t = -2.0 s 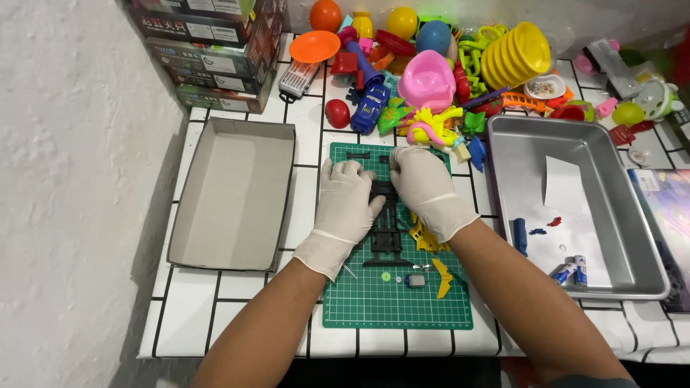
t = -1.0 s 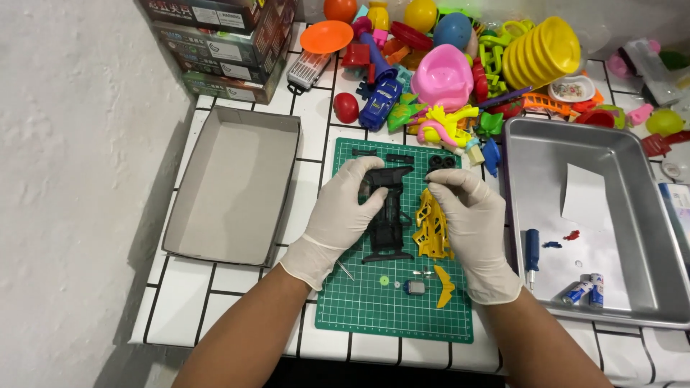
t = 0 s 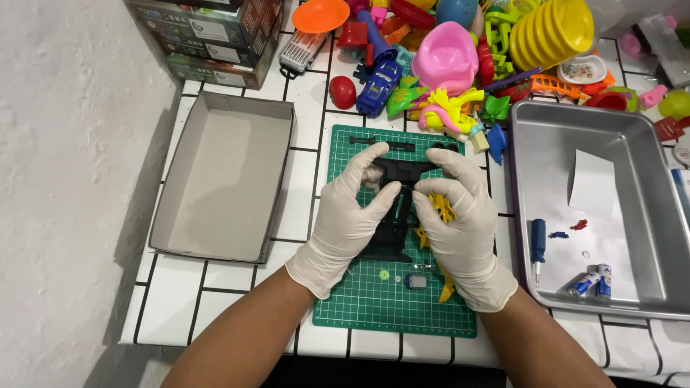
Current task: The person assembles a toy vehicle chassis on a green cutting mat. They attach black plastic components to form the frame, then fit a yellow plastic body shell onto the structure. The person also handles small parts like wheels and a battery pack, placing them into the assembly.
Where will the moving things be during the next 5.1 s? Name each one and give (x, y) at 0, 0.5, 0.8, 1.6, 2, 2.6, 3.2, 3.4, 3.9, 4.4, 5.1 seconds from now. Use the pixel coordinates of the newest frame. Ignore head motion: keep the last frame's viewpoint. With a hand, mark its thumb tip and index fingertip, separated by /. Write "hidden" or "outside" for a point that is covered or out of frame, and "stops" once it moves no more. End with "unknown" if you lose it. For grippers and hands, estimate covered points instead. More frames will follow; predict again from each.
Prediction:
left hand: (400, 183)/(386, 147) (397, 185)/(388, 145) (401, 187)/(401, 155) (398, 188)/(398, 159) (395, 189)/(399, 159) (399, 190)/(402, 163) (384, 175)/(383, 154) (389, 177)/(385, 158) (383, 176)/(379, 145) (384, 181)/(376, 159) (380, 184)/(371, 164)
right hand: (416, 188)/(418, 186) (416, 186)/(418, 185) (417, 186)/(417, 190) (417, 185)/(417, 184) (418, 186)/(418, 186) (417, 189)/(419, 190) (435, 184)/(431, 167) (440, 178)/(433, 161) (435, 177)/(420, 157) (461, 171)/(452, 151) (437, 193)/(432, 185)

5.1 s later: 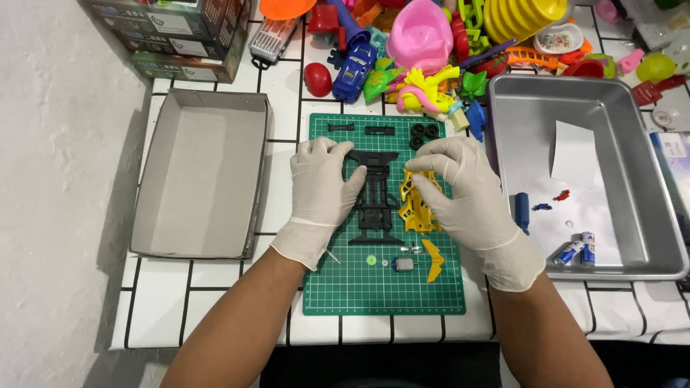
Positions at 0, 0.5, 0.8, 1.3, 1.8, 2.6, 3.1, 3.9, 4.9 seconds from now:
tiny metal contact piece: (404, 249) (404, 249) (404, 249) (404, 250) (403, 249) (394, 179) (385, 173) stops
left hand: (360, 170)/(350, 151) (356, 152)/(350, 126) (356, 151)/(350, 129) (374, 173)/(369, 152) (371, 182)/(369, 154) (375, 168)/(374, 160) (386, 174)/(383, 170) (383, 176)/(384, 168) (380, 175)/(381, 166)
right hand: (414, 175)/(408, 167) (418, 250)/(422, 249) (419, 246)/(421, 244) (414, 250)/(417, 248) (410, 247)/(413, 246) (401, 177)/(399, 172) (391, 173)/(386, 167) (395, 176)/(393, 171) (393, 176)/(394, 168)

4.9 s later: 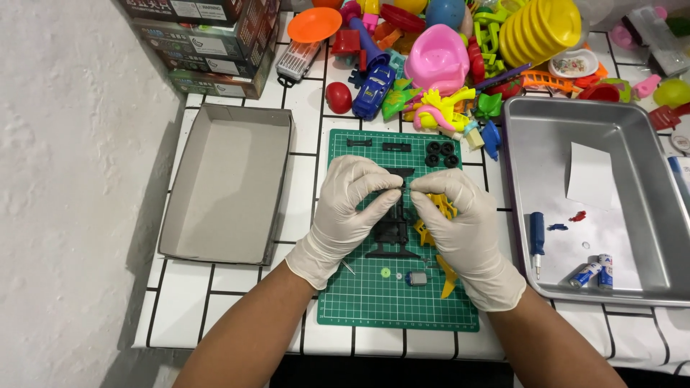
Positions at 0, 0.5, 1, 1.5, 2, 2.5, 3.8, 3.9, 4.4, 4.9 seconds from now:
left hand: (399, 190)/(401, 182) (402, 191)/(403, 181) (398, 188)/(403, 181) (377, 170)/(384, 152) (381, 199)/(384, 174) (381, 202)/(384, 181) (383, 202)/(383, 188) (383, 202)/(383, 188) (384, 202)/(385, 187) (384, 180)/(385, 169)
right hand: (412, 192)/(412, 184) (411, 194)/(412, 185) (406, 193)/(409, 188) (408, 181)/(409, 180) (396, 193)/(401, 191) (396, 193)/(401, 192) (396, 193)/(401, 185) (396, 192)/(400, 185) (397, 192)/(401, 187) (414, 171)/(420, 170)

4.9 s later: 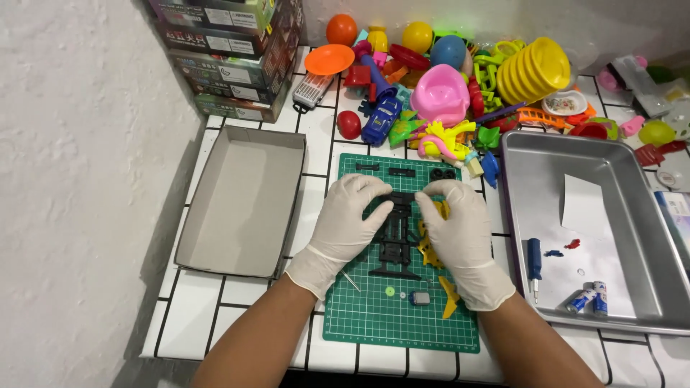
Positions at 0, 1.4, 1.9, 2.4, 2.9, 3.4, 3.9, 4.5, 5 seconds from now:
small black rectangular plastic cover: (401, 171) (401, 171) (401, 171) (403, 172) (410, 177) (409, 191) (405, 193) (407, 191) (417, 181)
left hand: (392, 202)/(392, 192) (367, 180)/(371, 174) (370, 175)/(371, 163) (376, 177)/(377, 168) (382, 177)/(387, 160) (395, 193)/(397, 190) (390, 189)/(392, 183) (392, 194)/(391, 186) (401, 199)/(400, 188)
right hand: (419, 195)/(425, 194) (450, 184)/(452, 199) (423, 184)/(417, 173) (410, 174)/(411, 170) (418, 171)/(416, 169) (429, 180)/(420, 176) (407, 197)/(405, 177) (409, 190)/(416, 170) (408, 186)/(411, 169)

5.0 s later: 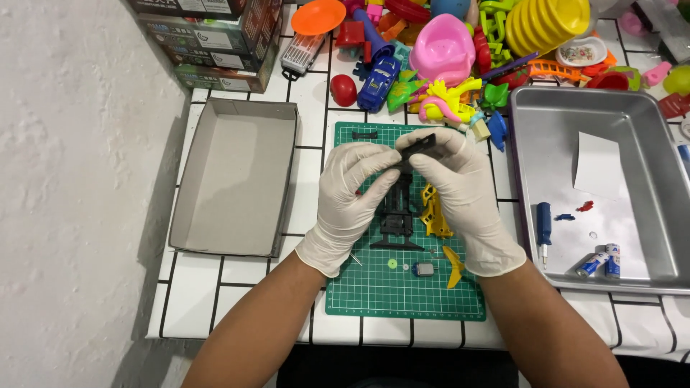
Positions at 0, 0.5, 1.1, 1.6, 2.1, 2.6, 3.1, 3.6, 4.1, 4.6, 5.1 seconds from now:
black plastic car chassis: (397, 204) (397, 204) (397, 204) (397, 204) (396, 206) (399, 205) (398, 205) (398, 205) (393, 190) (390, 185) (387, 182)
small black rectangular plastic cover: (416, 148) (401, 162) (400, 167) (398, 171) (396, 174) (396, 175) (395, 175) (395, 174) (397, 160) (394, 152) (394, 153)
left hand: (399, 169)/(397, 156) (391, 160)/(395, 148) (394, 167)/(394, 155) (389, 171)/(393, 162) (387, 179)/(388, 171) (386, 179)/(386, 172) (387, 175)/(386, 173) (386, 175)/(382, 167) (387, 162)/(380, 162) (381, 151)/(372, 145) (380, 151)/(373, 144)
right hand: (407, 153)/(410, 135) (407, 168)/(400, 147) (413, 173)/(409, 156) (413, 176)/(409, 162) (411, 181)/(407, 168) (410, 179)/(408, 166) (408, 179)/(404, 168) (411, 180)/(406, 172) (411, 168)/(409, 157) (405, 157)/(412, 137) (402, 159)/(407, 141)

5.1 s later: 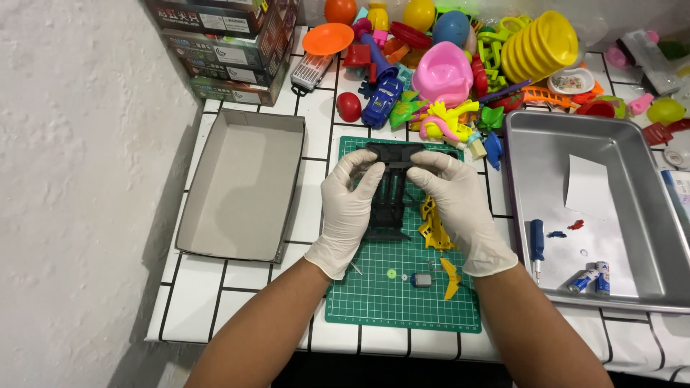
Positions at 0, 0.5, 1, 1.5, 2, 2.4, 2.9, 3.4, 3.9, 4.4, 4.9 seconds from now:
left hand: (384, 163)/(377, 157) (387, 170)/(377, 151) (385, 167)/(378, 155) (384, 171)/(380, 161) (386, 184)/(372, 169) (384, 179)/(379, 174) (381, 177)/(380, 163) (382, 175)/(375, 163) (383, 173)/(377, 157) (388, 173)/(384, 165) (384, 171)/(381, 166)
right hand: (404, 172)/(409, 155) (406, 172)/(413, 158) (406, 175)/(413, 160) (404, 178)/(411, 162) (415, 174)/(421, 160) (414, 180)/(422, 164) (406, 186)/(413, 168) (407, 181)/(415, 166) (403, 181)/(409, 166) stops

